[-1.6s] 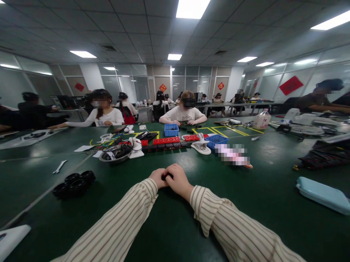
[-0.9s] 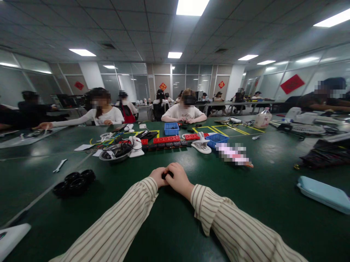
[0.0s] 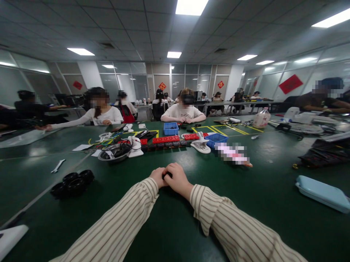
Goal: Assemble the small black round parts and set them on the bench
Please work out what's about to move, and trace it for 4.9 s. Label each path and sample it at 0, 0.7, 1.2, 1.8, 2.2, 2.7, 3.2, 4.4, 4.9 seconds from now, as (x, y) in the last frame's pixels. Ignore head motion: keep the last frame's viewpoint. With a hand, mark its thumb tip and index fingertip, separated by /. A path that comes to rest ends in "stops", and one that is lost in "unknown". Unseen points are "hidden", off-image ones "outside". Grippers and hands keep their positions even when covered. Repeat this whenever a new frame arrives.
small black round part: (164, 177) (165, 176) (164, 177) (164, 173) (150, 174) (109, 191) (62, 205) (59, 200) (59, 200)
small black round part: (168, 175) (169, 173) (169, 173) (172, 168) (174, 168) (173, 169) (172, 169) (171, 168) (127, 186)
left hand: (169, 181)/(168, 176) (169, 181)/(170, 174) (170, 183)/(171, 172) (169, 179)/(169, 172) (154, 178)/(153, 170) (113, 193)/(110, 184) (69, 206)/(62, 198) (168, 177)/(169, 172) (134, 186)/(132, 181)
right hand: (167, 175)/(165, 176) (164, 173)/(168, 172) (165, 174)/(166, 169) (170, 165)/(169, 162) (172, 169)/(174, 169) (171, 171)/(171, 168) (171, 171)/(170, 168) (169, 167)/(169, 162) (167, 168)/(167, 169)

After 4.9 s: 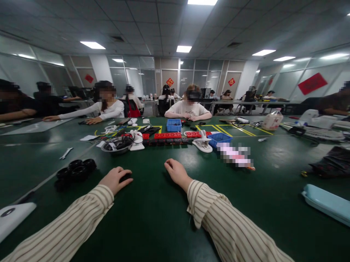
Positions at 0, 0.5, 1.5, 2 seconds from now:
small black round part: (125, 178) (37, 180) (51, 183) hidden
left hand: (132, 178)/(131, 174) (54, 174)/(36, 174) (67, 176)/(54, 179) unknown
right hand: (165, 163)/(165, 164) (164, 166)/(164, 168) (163, 167)/(165, 173) (166, 164)/(167, 166)

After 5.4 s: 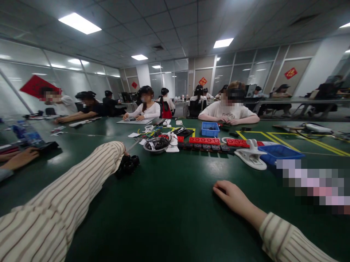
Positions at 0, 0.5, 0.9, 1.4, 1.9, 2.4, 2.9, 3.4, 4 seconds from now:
small black round part: hidden hidden hidden (204, 168) (215, 170) (208, 166) stops
right hand: (214, 188)/(214, 193) (214, 187)/(215, 193) (215, 188)/(215, 192) (219, 181)/(218, 185) (220, 163)/(218, 160) (206, 162)/(208, 164) (208, 169)/(205, 162) (205, 165)/(206, 164) (206, 163)/(210, 160)

